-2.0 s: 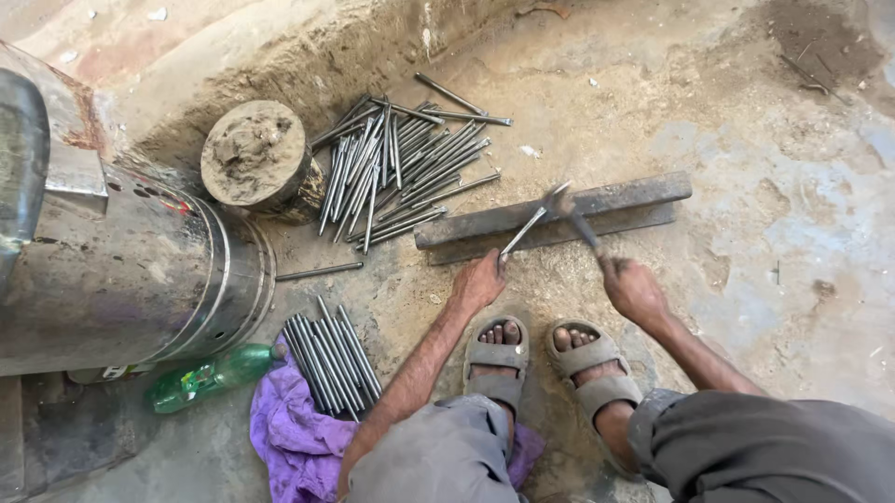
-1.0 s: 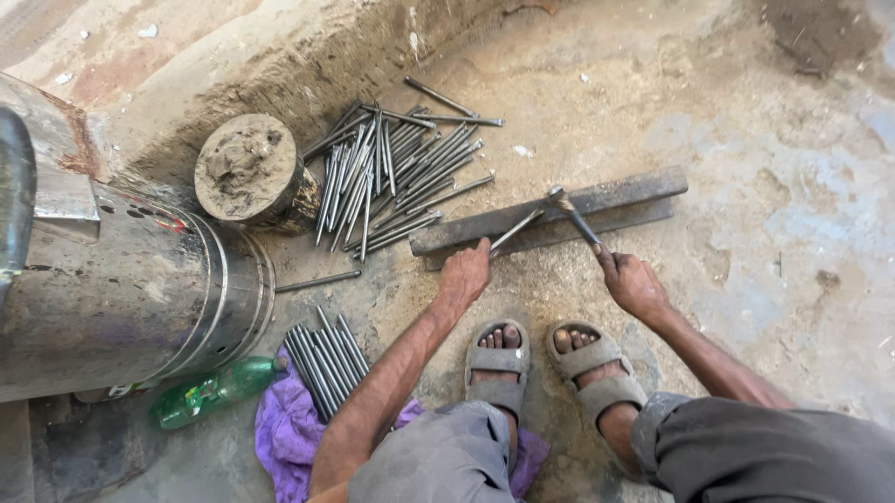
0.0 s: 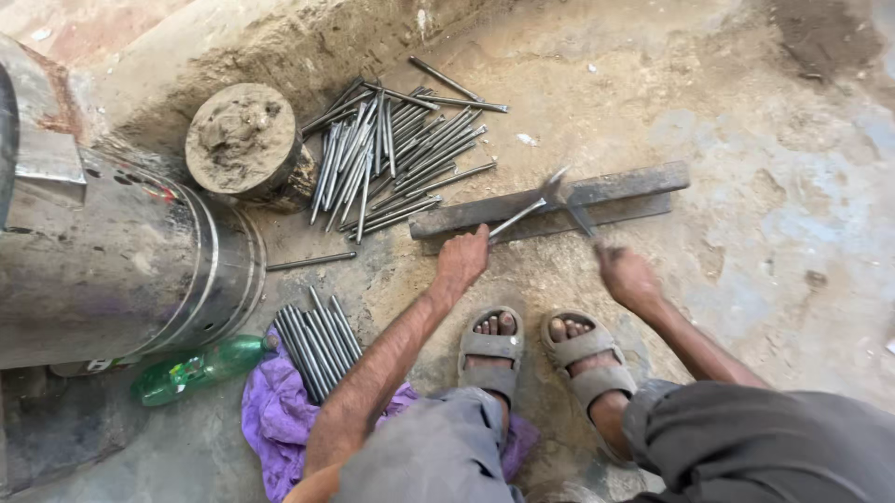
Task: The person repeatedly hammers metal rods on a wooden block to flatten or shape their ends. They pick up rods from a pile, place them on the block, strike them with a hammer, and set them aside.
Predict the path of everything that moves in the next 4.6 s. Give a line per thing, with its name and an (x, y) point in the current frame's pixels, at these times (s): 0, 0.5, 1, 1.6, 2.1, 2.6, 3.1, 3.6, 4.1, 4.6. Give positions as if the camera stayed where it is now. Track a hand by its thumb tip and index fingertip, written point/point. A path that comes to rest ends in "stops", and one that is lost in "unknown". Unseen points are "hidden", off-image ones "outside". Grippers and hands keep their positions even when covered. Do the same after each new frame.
hammer: (576, 217) (588, 218) (665, 154) (577, 236) (571, 235) (567, 245) (579, 253) (601, 193) (603, 211) (584, 225)
metal rod: (512, 221) (506, 217) (503, 225) (503, 229) (506, 241) (494, 274) (517, 222) (519, 235) stops
left hand: (480, 236)/(477, 234) (473, 249)/(474, 228) (468, 242)/(464, 241) (475, 242)/(471, 241) (481, 254)/(476, 249) (493, 287)/(484, 286) (503, 248)/(487, 229) (500, 257)/(495, 262) (496, 264)/(490, 254) (500, 257)/(493, 245)
right hand: (597, 232)/(612, 262) (606, 244)/(611, 275) (646, 217)/(630, 246) (596, 259)/(606, 288) (594, 262)/(602, 279) (590, 270)/(598, 303) (596, 280)/(599, 314) (626, 244)/(619, 276) (626, 255)/(623, 289) (610, 253)/(604, 281)

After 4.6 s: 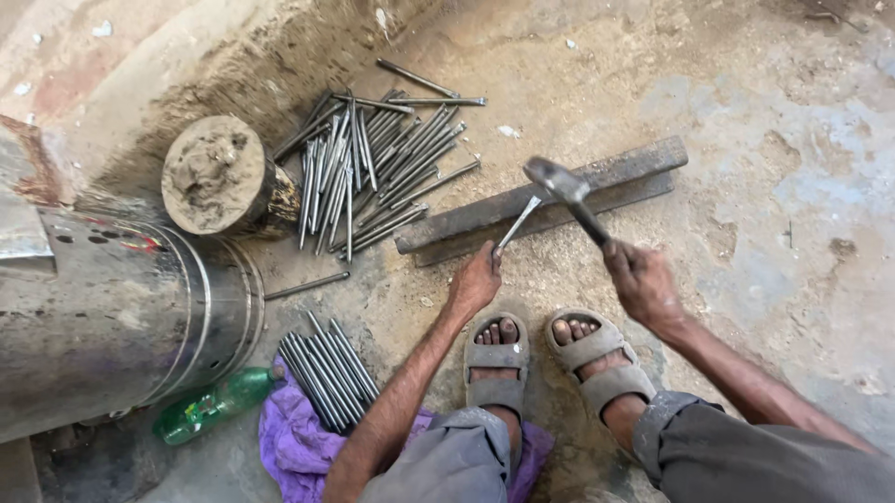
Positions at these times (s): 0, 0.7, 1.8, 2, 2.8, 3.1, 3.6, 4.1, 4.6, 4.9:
hammer: (580, 212) (594, 203) (568, 205) (576, 212) (618, 251) (615, 251) (622, 247) (622, 248) (611, 255) (615, 238)
metal rod: hidden hidden hidden hidden hidden hidden (373, 348) (382, 330) (468, 219) (510, 215)
left hand: (499, 255)/(492, 242) (497, 248)/(485, 248) (489, 246)/(485, 239) (495, 248)/(487, 244) (344, 203)/(282, 199) (350, 306)/(325, 305) (396, 369)/(374, 373) (388, 341)/(393, 333) (451, 252)/(462, 269) (490, 240)/(482, 244)
right hand: (611, 240)/(609, 269) (626, 233)/(635, 273) (604, 244)/(611, 277) (603, 243)/(605, 274) (639, 271)/(651, 306) (633, 276)/(641, 309) (638, 268)/(644, 301) (636, 270)/(647, 305) (629, 279)/(633, 304) (634, 267)/(643, 296)

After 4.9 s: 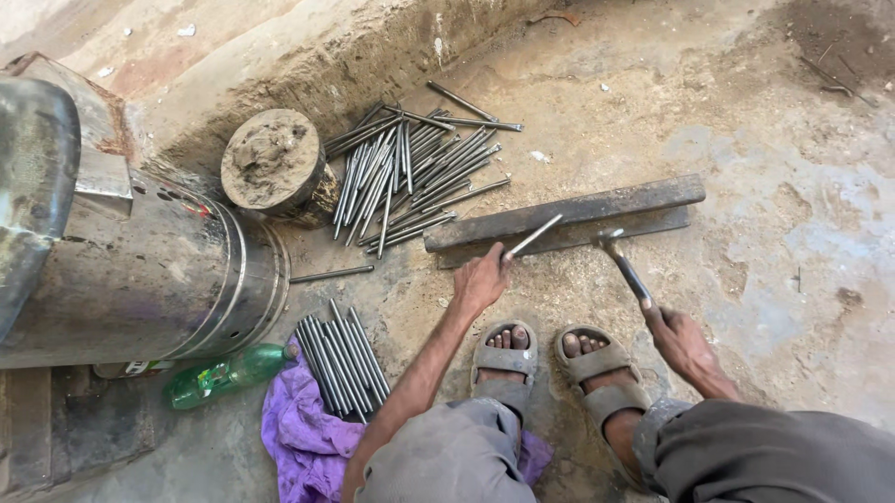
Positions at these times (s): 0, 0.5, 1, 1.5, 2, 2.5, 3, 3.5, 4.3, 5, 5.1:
hammer: (628, 272) (697, 153) (652, 95) (618, 113) (587, 154) (606, 230) (596, 219) (730, 101) (583, 233) (603, 255) (600, 254)
metal rod: (530, 239) (520, 237) (518, 236) (523, 236) (521, 237) (515, 236) (524, 238) (524, 239) (525, 239) (515, 279) (509, 285)
left hand: (509, 260)/(500, 263) (502, 260)/(496, 261) (499, 259)/(493, 257) (502, 264)/(499, 261) (505, 258)/(496, 262) (503, 263)/(495, 255) (506, 263)/(495, 260) (494, 260)/(490, 262) (499, 255)/(496, 251) (503, 292)/(496, 287) (503, 298)/(495, 297)
right hand: (645, 301)/(651, 332) (675, 224)/(659, 250) (668, 171)/(648, 207) (653, 189)/(641, 230) (630, 203)/(631, 241) (628, 254)/(639, 277) (621, 249)/(627, 286) (728, 172)/(684, 205) (603, 252)/(616, 287) (625, 279)/(633, 315) (621, 280)/(631, 317)

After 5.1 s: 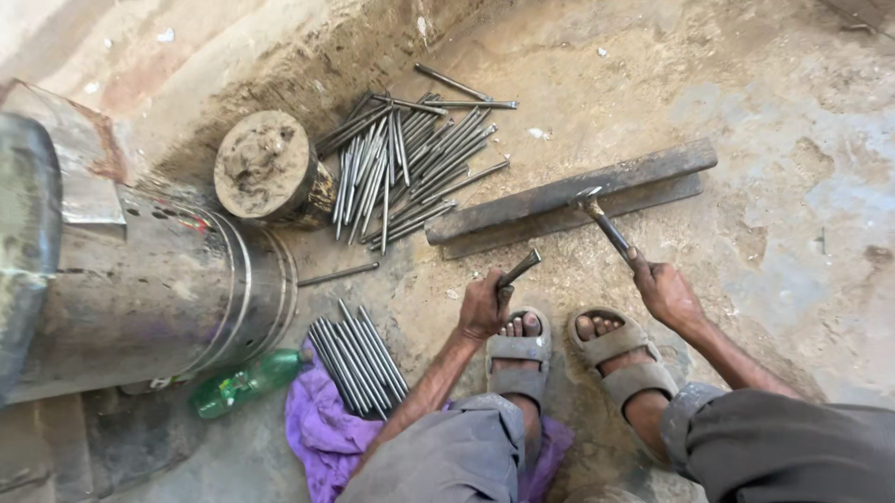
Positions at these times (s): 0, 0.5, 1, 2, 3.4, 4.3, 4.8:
hammer: (608, 229) (603, 239) (597, 222) (590, 208) (584, 221) (610, 227) (650, 273)
metal rod: (516, 271) (523, 220) (535, 221) (535, 225) (537, 224) (533, 222) hidden
left hand: (511, 284)/(503, 284) (514, 252)/(504, 250) (516, 247)/(513, 253) (519, 246)/(513, 247) (514, 250)/(516, 232) (509, 257)/(506, 236) (359, 211)/(316, 210)
right hand: (632, 255)/(645, 292) (623, 260)/(630, 302) (624, 249)/(629, 275) (612, 233)/(626, 258) (609, 244)/(623, 269) (635, 256)/(637, 270) (670, 300)/(677, 322)

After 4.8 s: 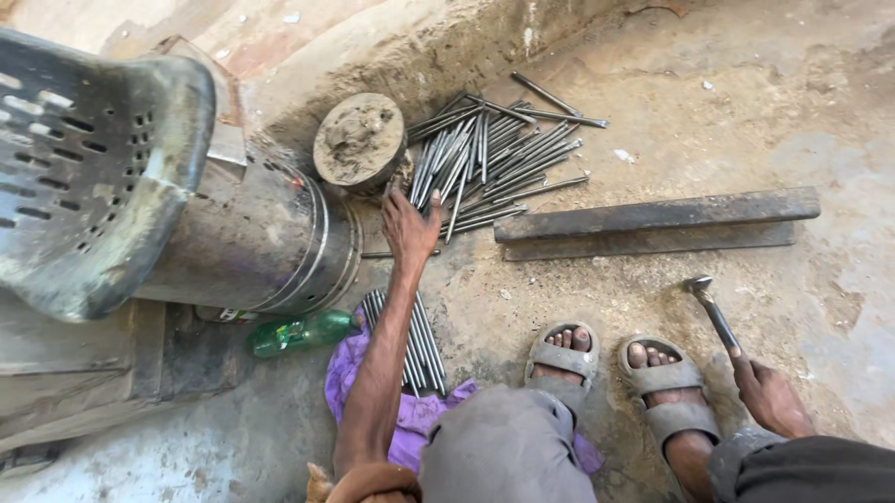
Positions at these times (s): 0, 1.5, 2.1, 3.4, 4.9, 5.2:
hammer: (716, 319) (728, 315) (716, 315) (726, 205) (836, 95) (672, 237)
metal rod: hidden (441, 298) (600, 244) (597, 245) (595, 241) (602, 236)
left hand: (436, 198)/(397, 191) (454, 330)/(463, 331) (565, 281)/(560, 273) (564, 277)/(555, 281) (562, 267)/(551, 265) (563, 247)/(554, 248)
right hand: (733, 351)/(737, 376) (733, 350)/(738, 365) (730, 347)/(731, 374) (717, 254)/(711, 286) (852, 186)/(800, 224) (696, 251)/(700, 290)

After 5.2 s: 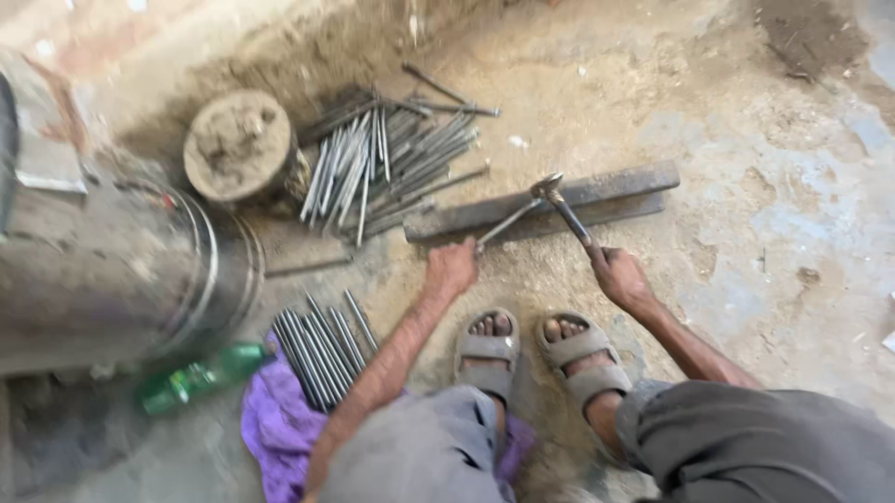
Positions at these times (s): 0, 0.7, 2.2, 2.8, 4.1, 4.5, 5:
hammer: (568, 217) (593, 172) (661, 154) (588, 226) (570, 194) (593, 208) (572, 229)
left hand: (473, 238)/(465, 240) (479, 250)/(474, 250) (482, 247)/(477, 247) (482, 244)/(475, 236) (482, 256)/(475, 254) stops
right hand: (589, 227)/(596, 262) (623, 216)/(628, 254) (634, 221)/(645, 225) (605, 244)/(612, 265) (598, 231)/(602, 260) (615, 242)/(619, 276) (596, 251)/(601, 274)

